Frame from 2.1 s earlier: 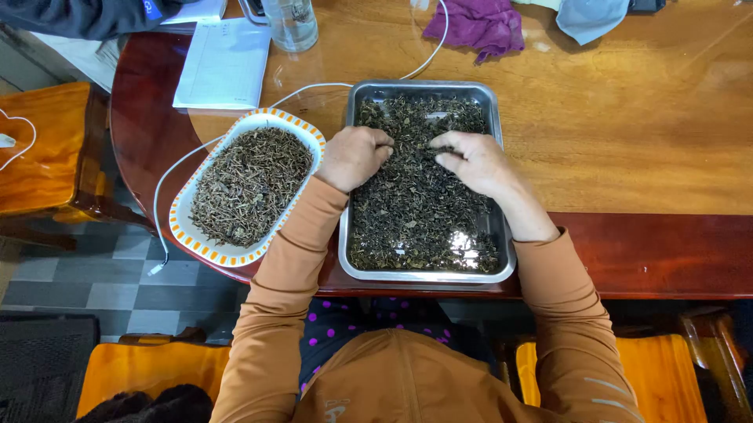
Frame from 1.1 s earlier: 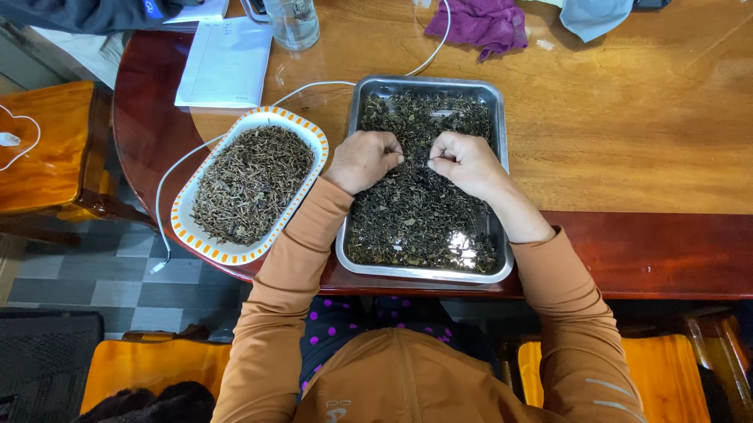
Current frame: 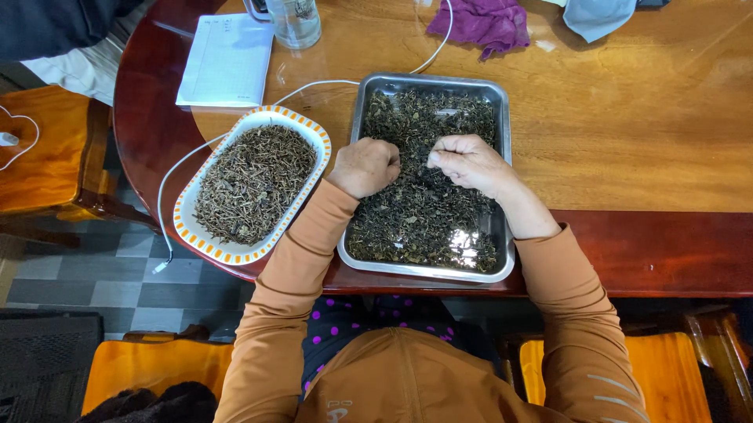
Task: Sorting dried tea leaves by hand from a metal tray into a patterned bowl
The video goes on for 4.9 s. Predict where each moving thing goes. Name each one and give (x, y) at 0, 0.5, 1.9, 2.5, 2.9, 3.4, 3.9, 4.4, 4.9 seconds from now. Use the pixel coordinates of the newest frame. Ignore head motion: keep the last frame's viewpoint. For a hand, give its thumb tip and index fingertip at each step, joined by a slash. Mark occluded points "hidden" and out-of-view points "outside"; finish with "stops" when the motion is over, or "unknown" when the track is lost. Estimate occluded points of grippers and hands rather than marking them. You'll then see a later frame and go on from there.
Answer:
left hand: (395, 167)/(395, 169) (393, 126)/(395, 126) (404, 127)/(404, 132) (416, 163)/(417, 160) (425, 176)/(428, 174) (417, 153)/(419, 151) (412, 134)/(411, 137) (409, 128)/(414, 148) (411, 127)/(417, 150)
right hand: (431, 153)/(435, 165) (437, 170)/(429, 173) (421, 184)/(417, 185) (443, 158)/(444, 163) (459, 138)/(459, 142) (446, 189)/(440, 193) (446, 167)/(440, 173) (441, 143)/(431, 149) (463, 120)/(441, 135)

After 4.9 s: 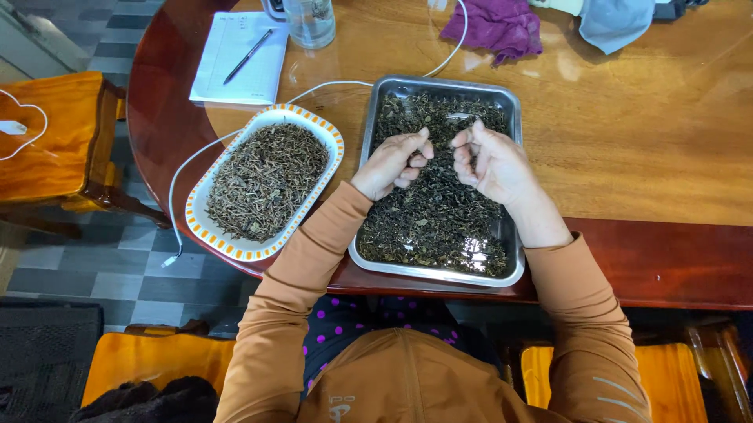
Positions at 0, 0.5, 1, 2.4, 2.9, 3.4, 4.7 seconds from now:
left hand: (426, 130)/(431, 153) (420, 122)/(426, 148) (408, 119)/(415, 140) (267, 136)/(269, 111) (395, 172)/(402, 151) (393, 197)/(393, 169) (405, 147)/(407, 152)
right hand: (478, 125)/(456, 139) (448, 98)/(417, 123) (438, 141)/(399, 138) (487, 100)/(474, 114) (489, 104)/(486, 113) (474, 111)/(471, 117) (467, 148)/(465, 153)

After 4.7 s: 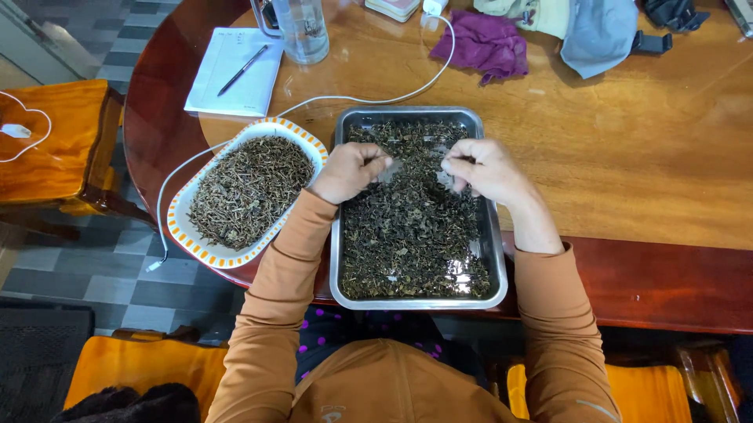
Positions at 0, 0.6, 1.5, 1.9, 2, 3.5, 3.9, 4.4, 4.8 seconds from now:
left hand: (389, 162)/(391, 167) (416, 204)/(419, 180) (385, 164)/(389, 155) (390, 159)/(386, 161) (397, 165)/(392, 166) (376, 126)/(379, 131) (380, 125)/(381, 124) (370, 133)/(380, 122) (391, 180)/(391, 176)
right hand: (447, 165)/(446, 170) (425, 200)/(425, 197) (421, 193)/(421, 176) (437, 170)/(430, 158) (432, 164)/(426, 157) (405, 176)/(402, 176) (382, 168)/(390, 166) (412, 149)/(411, 147) (444, 140)/(438, 132)

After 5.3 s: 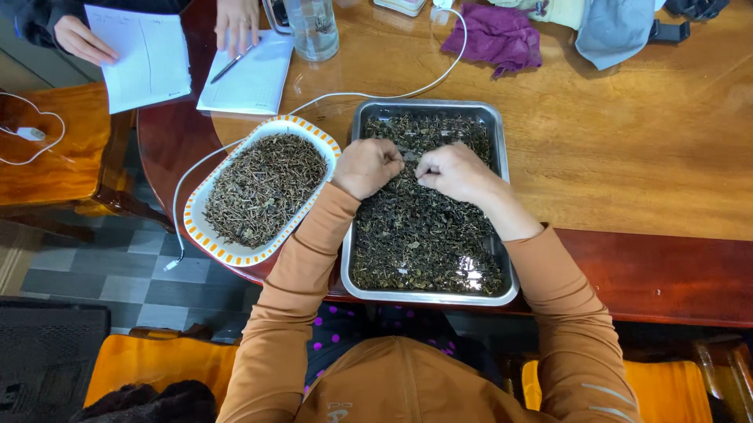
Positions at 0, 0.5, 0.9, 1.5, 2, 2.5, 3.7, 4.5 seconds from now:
left hand: (398, 164)/(399, 161) (392, 132)/(391, 134) (395, 146)/(399, 134) (389, 165)/(389, 163) (393, 151)/(393, 154) (381, 167)/(385, 163) (421, 188)/(425, 183) (410, 197)/(408, 199)
right hand: (421, 178)/(416, 178) (443, 147)/(439, 145) (418, 181)/(416, 178) (439, 163)/(432, 165) (415, 180)/(411, 180) (421, 157)/(418, 161) (442, 193)/(437, 189) (443, 176)/(439, 178)

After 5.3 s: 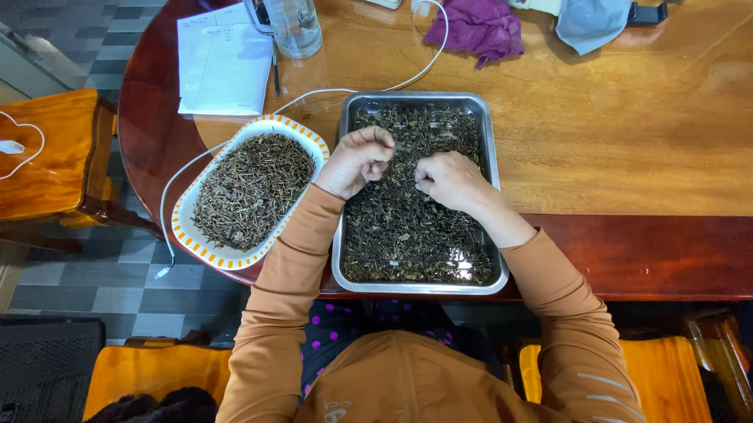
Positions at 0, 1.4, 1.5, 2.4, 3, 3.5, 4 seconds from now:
left hand: (390, 153)/(393, 143) (381, 139)/(384, 138) (379, 138)/(382, 137) (390, 176)/(387, 177) (394, 168)/(395, 173) (386, 138)/(386, 141) (386, 140)/(389, 130)
right hand: (418, 187)/(418, 185) (417, 184)/(417, 184) (418, 182)/(418, 180) (410, 163)/(410, 163) (431, 138)/(430, 143) (445, 137)/(438, 139) (439, 178)/(437, 173)

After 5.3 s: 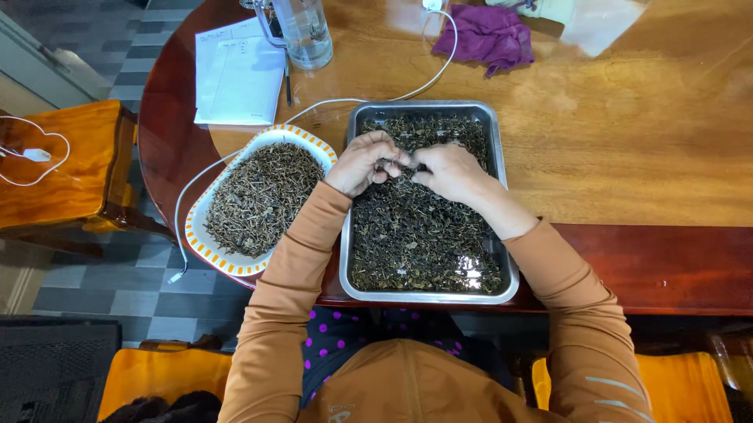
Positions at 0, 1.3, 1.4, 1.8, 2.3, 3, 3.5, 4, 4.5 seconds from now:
left hand: (398, 152)/(396, 151) (400, 176)/(399, 175) (400, 177)/(399, 175) (402, 176)/(398, 177) (406, 169)/(401, 166) (402, 173)/(402, 167) (409, 177)/(408, 174) stops
right hand: (416, 180)/(415, 175) (419, 181)/(421, 172) (420, 183)/(421, 177) (417, 176)/(420, 172) (424, 164)/(423, 158) (422, 174)/(418, 176) (432, 176)/(429, 158) (432, 176)/(429, 167) (430, 178)/(429, 170)

